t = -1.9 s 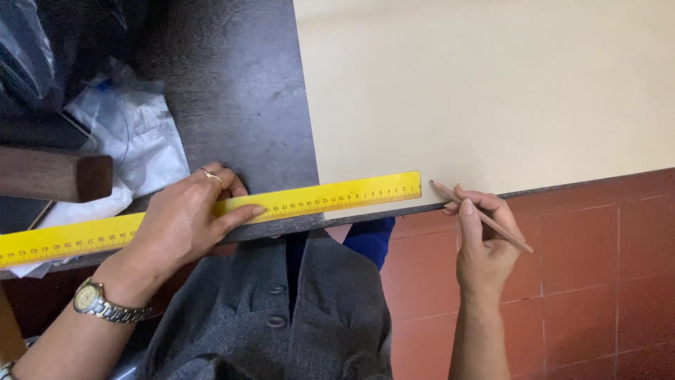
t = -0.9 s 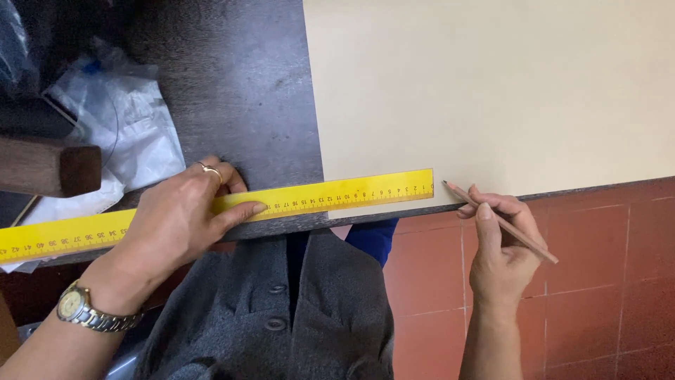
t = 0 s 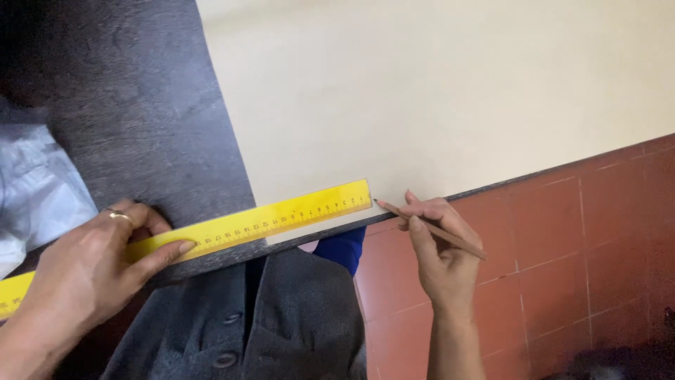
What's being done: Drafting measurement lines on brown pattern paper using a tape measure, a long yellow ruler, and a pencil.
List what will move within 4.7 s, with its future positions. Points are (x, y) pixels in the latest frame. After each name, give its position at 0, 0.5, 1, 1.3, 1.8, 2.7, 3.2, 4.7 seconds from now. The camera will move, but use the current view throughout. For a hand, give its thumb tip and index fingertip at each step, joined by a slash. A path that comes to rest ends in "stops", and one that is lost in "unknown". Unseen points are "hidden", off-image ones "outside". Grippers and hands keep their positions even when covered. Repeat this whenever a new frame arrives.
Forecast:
brown wooden pencil: (430, 227) (432, 229) (431, 224) (431, 222) (428, 222) (446, 234) (447, 234) (513, 242)
right hand: (413, 215)/(402, 213) (412, 214)/(404, 215) (413, 212)/(404, 212) (412, 211)/(403, 209) (410, 212)/(400, 211) (417, 220)/(399, 227) (420, 218)/(406, 226) (507, 219)/(477, 217)

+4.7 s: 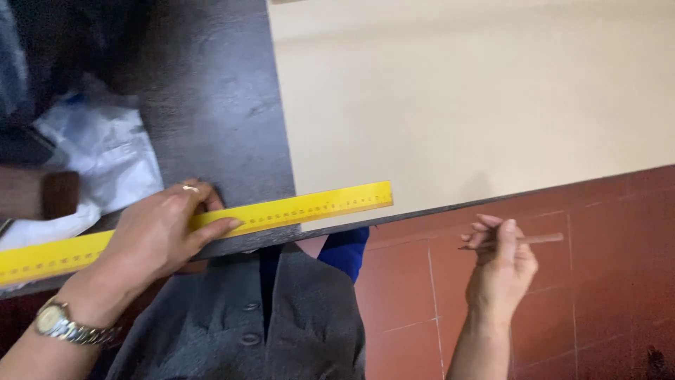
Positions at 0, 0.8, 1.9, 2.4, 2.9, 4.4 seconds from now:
long yellow ruler: (202, 221) (280, 192) (312, 204) (331, 228) (247, 110) (309, 59)
brown wooden pencil: (513, 242) (535, 222) hidden hidden outside hidden
partly rolled brown pattern paper: (469, 74) (469, 74) (561, 18) (515, 31) outside (461, 118)
left hand: (232, 225)/(211, 221) (311, 192)/(293, 171) (330, 194)/(316, 205) (340, 237)/(324, 228) (284, 117)/(252, 97) (327, 59)/(295, 69)
right hand: (508, 222)/(482, 220) (566, 203)/(512, 190) (502, 55)/(471, 50) outside outside (639, 204)/(662, 210)

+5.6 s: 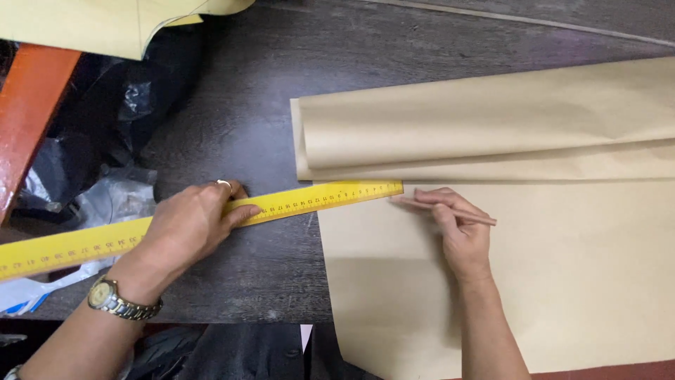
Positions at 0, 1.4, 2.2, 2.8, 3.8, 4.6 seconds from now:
brown wooden pencil: (448, 211) (457, 200) stops
right hand: (436, 201)/(420, 199) (438, 189)/(433, 190) stops

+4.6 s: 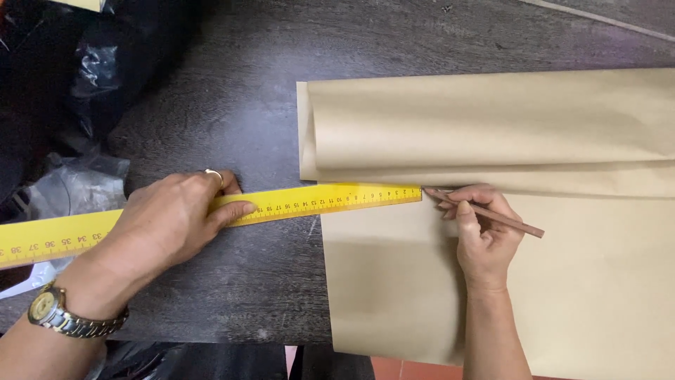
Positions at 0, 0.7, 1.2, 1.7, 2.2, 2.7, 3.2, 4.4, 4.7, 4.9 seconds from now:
long yellow ruler: (219, 205) (220, 205) (260, 363) (319, 359) (276, 278) (381, 282) (435, 159) (437, 167) (423, 174) (418, 172)
brown wooden pencil: (483, 211) (487, 216) (514, 189) (558, 90) outside outside outside outside outside hidden
partly rolled brown pattern paper: (522, 206) (522, 206) (563, 225) (541, 192) (557, 143) (558, 132) (586, 125) (512, 130) (484, 133) (484, 133)
left hand: (247, 209)/(230, 201) (246, 209)/(227, 209) (304, 368)/(270, 350) (344, 353)/(329, 334) (315, 282)/(272, 264) (374, 299)/(369, 293) (422, 159)/(412, 148) (414, 340)/(403, 331) (403, 348)/(397, 341) (401, 342)/(390, 332)
right hand: (464, 198)/(455, 201) (471, 204)/(456, 209) (498, 185)/(484, 186) (537, 88)/(511, 100) (602, 3)/outside outside outside (496, 17)/outside outside outside

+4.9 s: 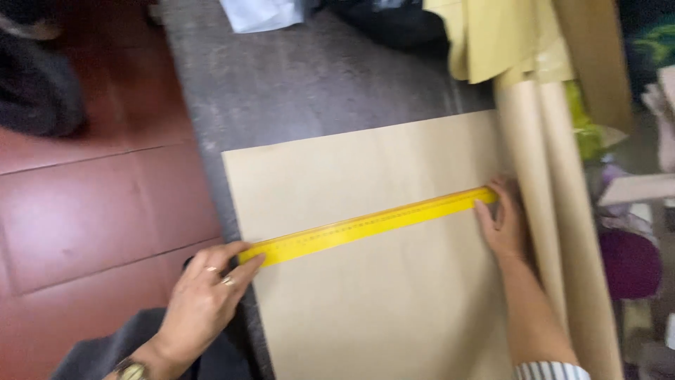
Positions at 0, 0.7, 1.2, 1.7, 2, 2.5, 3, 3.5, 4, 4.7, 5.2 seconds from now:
left hand: (250, 275)/(260, 258) (246, 270)/(254, 251) (244, 272)/(258, 258) (247, 267)/(264, 254) (251, 266)/(264, 251) (246, 266)/(264, 251) (241, 267)/(262, 251) (242, 266)/(263, 250) (241, 276)/(262, 256) (230, 276)/(257, 258) (229, 282)/(258, 259)

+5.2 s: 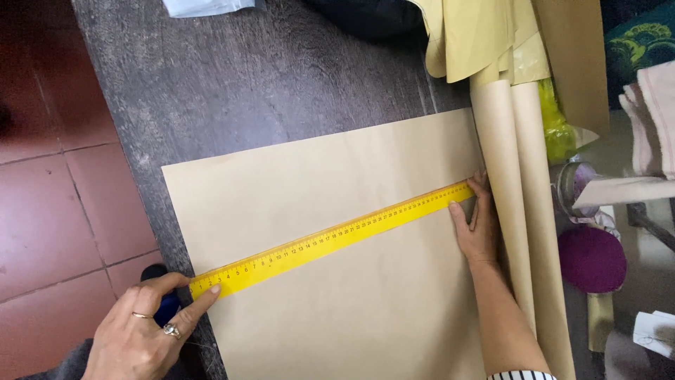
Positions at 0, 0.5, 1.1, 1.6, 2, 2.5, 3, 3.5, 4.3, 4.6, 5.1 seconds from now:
long yellow ruler: (364, 228) (363, 228) (359, 230) (361, 229) (355, 230) (365, 226) (365, 226) (324, 237) (363, 225) (368, 224) (342, 232)
brown wooden pencil: (484, 177) (484, 178) (480, 180) (481, 178) (482, 179) (483, 180) (428, 194) (344, 217) (236, 258) (274, 238) (358, 204)
left hand: (180, 314)/(213, 287) (182, 319)/(213, 288) (191, 305)/(215, 286) (193, 299)/(218, 281) (223, 327)/(229, 300) (317, 293)/(324, 268) (337, 278)/(347, 248) (341, 283)/(347, 267) (337, 280)/(346, 256) (335, 282)/(346, 265) (340, 277)/(344, 257)
right hand: (455, 204)/(468, 181) (455, 203)/(468, 181) (456, 206)/(466, 185) (457, 205)/(467, 185) (456, 204)/(468, 184) (455, 204)/(467, 182) (458, 204)/(469, 183) (320, 219)/(306, 219) (212, 274)/(206, 275) (249, 254)/(248, 256) (335, 214)/(333, 230)

